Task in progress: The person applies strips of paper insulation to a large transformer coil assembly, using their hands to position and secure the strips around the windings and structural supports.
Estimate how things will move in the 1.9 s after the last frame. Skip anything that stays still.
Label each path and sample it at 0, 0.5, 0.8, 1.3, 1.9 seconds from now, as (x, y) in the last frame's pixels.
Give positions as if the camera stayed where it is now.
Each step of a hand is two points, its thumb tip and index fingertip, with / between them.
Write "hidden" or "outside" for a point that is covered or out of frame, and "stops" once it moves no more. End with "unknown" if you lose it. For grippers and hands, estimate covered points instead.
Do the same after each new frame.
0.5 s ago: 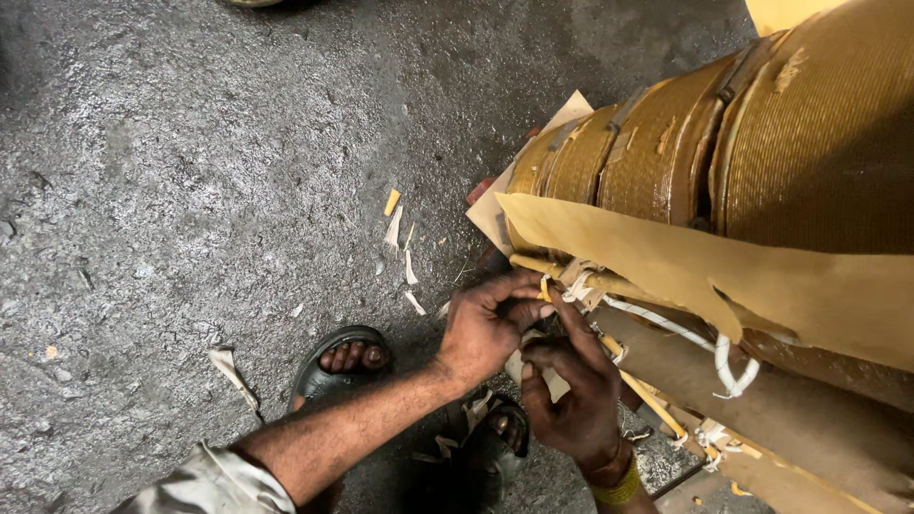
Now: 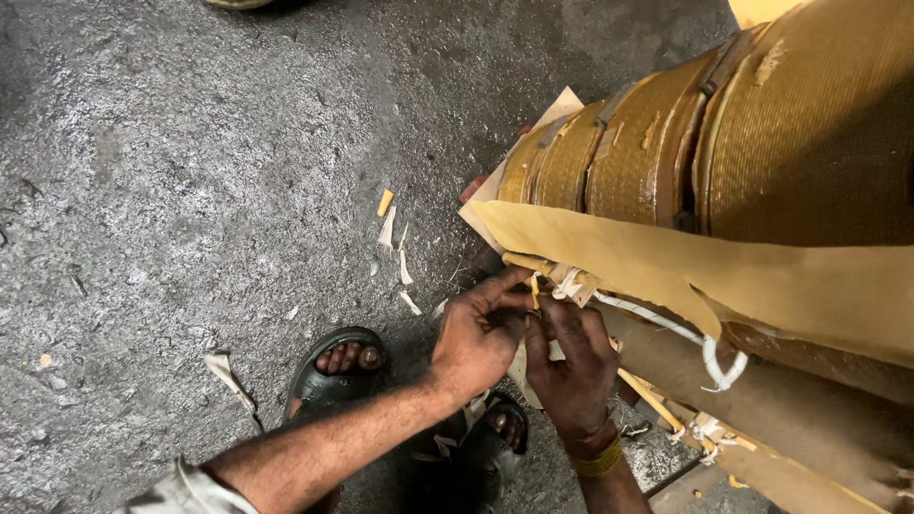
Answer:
left hand: (513, 320)/(525, 274) (502, 315)/(512, 274) (532, 321)/(547, 290) (547, 320)/(552, 301) (540, 319)/(549, 289)
right hand: (535, 319)/(545, 297) (539, 315)/(542, 296) (552, 314)/(556, 301) (565, 316)/(577, 318) (547, 338)/(558, 321)

